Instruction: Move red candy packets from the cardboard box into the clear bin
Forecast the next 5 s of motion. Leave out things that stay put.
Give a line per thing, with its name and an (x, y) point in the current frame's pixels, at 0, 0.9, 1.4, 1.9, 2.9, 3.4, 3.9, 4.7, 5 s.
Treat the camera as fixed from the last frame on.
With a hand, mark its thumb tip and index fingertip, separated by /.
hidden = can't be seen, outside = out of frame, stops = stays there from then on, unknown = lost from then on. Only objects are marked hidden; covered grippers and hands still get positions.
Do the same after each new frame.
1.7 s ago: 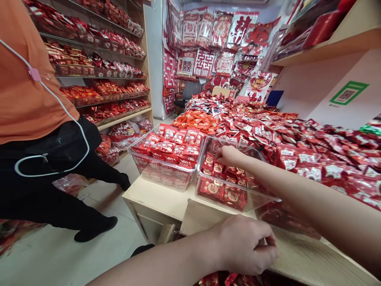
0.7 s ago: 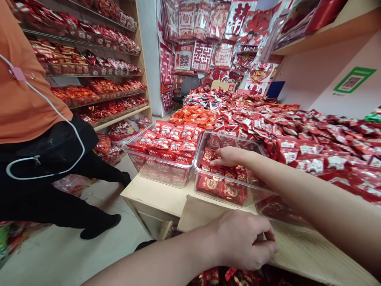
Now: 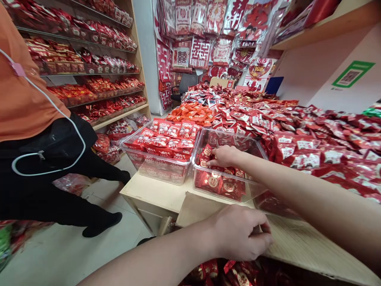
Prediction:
right hand: (206, 164)/(214, 157) (218, 152)/(216, 151) (218, 160)/(214, 154) unknown

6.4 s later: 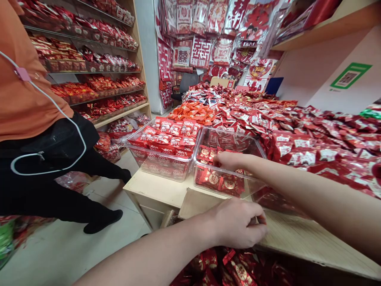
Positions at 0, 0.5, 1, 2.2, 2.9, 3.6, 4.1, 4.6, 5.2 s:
left hand: (268, 230)/(266, 230) (268, 230)/(266, 230) (266, 230)/(264, 229) (269, 234)/(266, 233) (236, 177)/(238, 172) (229, 171)/(228, 167) (241, 178)/(238, 176) outside/(287, 285) (279, 264)/(270, 263)
right hand: (218, 173)/(216, 169) (215, 162)/(216, 160) (213, 183)/(217, 177) (232, 187)/(237, 186) (226, 187)/(236, 190) (222, 173)/(230, 177) (233, 165)/(244, 170) outside outside

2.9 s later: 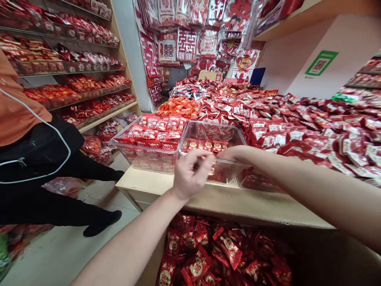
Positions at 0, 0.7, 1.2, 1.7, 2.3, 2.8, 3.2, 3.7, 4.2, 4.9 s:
red candy packet with gold emblem: hidden hidden hidden hidden (262, 247) (274, 230) (264, 245) (256, 235) (269, 253) (274, 266)
red candy packet with gold emblem: hidden hidden hidden hidden hidden hidden (288, 261) (284, 261) (293, 263) (284, 212)
left hand: (213, 162)/(214, 158) (207, 158)/(207, 155) (218, 163)/(217, 162) (257, 249)/(260, 247) (256, 233)/(250, 233) (281, 243)/(272, 233) (259, 242)/(258, 237) (251, 236)/(252, 236) (284, 271)/(271, 245) (277, 276)/(265, 248)
right hand: (211, 174)/(221, 176) (208, 162)/(216, 165) (215, 154)/(227, 157) (314, 265)/(313, 270) (308, 262)/(301, 261) (288, 257)/(272, 245) (291, 257)/(285, 260) (284, 254)/(287, 260) (288, 251)/(282, 251) (312, 221)/(302, 216)

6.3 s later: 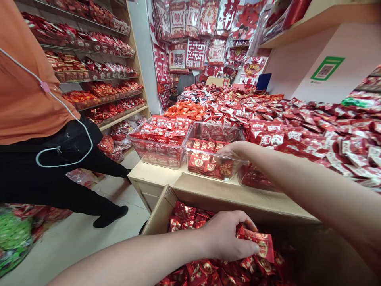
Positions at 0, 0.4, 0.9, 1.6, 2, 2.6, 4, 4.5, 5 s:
red candy packet with gold emblem: (260, 245) (259, 245) (258, 246) (259, 234) (253, 205) (248, 201) hidden hidden hidden
red candy packet with gold emblem: hidden hidden hidden (237, 223) (228, 201) (222, 189) (199, 180) (199, 173) (195, 170)
left hand: (261, 254)/(255, 235) (263, 256)/(256, 236) (262, 256)/(256, 236) (255, 237)/(251, 220) (251, 212)/(243, 190) (239, 190)/(235, 184) (207, 162)/(205, 160) (194, 154)/(194, 157) (191, 157)/(195, 155)
right hand: (216, 165)/(220, 161) (213, 165)/(217, 165) (216, 164)/(220, 162) (213, 165)/(224, 163) (243, 180)/(241, 182) (254, 191)/(245, 186) (225, 165)/(229, 167) (228, 163)/(230, 165) (225, 158)/(224, 160)

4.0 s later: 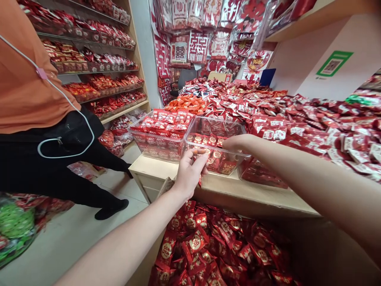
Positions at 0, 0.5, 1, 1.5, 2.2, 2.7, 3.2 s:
red candy packet with gold emblem: (200, 173) (200, 166) (196, 163) (205, 129) (211, 140) stops
left hand: (208, 155)/(206, 153) (195, 148)/(195, 150) (192, 150)/(196, 149) (208, 122)/(206, 114) (211, 136)/(210, 135) unknown
right hand: (225, 160)/(229, 161) (228, 158)/(230, 159) (226, 153)/(225, 155) unknown

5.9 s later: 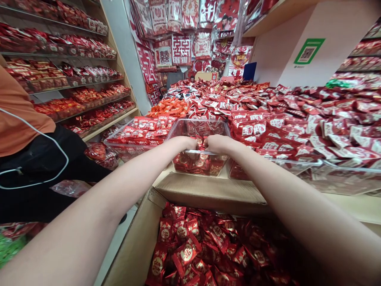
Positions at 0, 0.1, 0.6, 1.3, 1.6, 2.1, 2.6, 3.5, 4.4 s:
red candy packet with gold emblem: hidden hidden hidden hidden hidden (246, 230) (212, 124) (183, 137) hidden
left hand: (206, 151)/(203, 152) (204, 152)/(202, 152) (203, 141)/(208, 131) (218, 159)/(224, 156) (218, 158)/(225, 157) (218, 157)/(221, 159) (229, 148)/(219, 157) (226, 159)/(224, 155) (226, 154)/(222, 160)
right hand: (206, 151)/(207, 150) (206, 151)/(208, 150) (208, 149)/(206, 147) (248, 158)/(239, 157) (277, 240)/(277, 241) (262, 240)/(260, 241) (221, 115)/(215, 114) (186, 138)/(186, 138) (264, 228)/(251, 225)

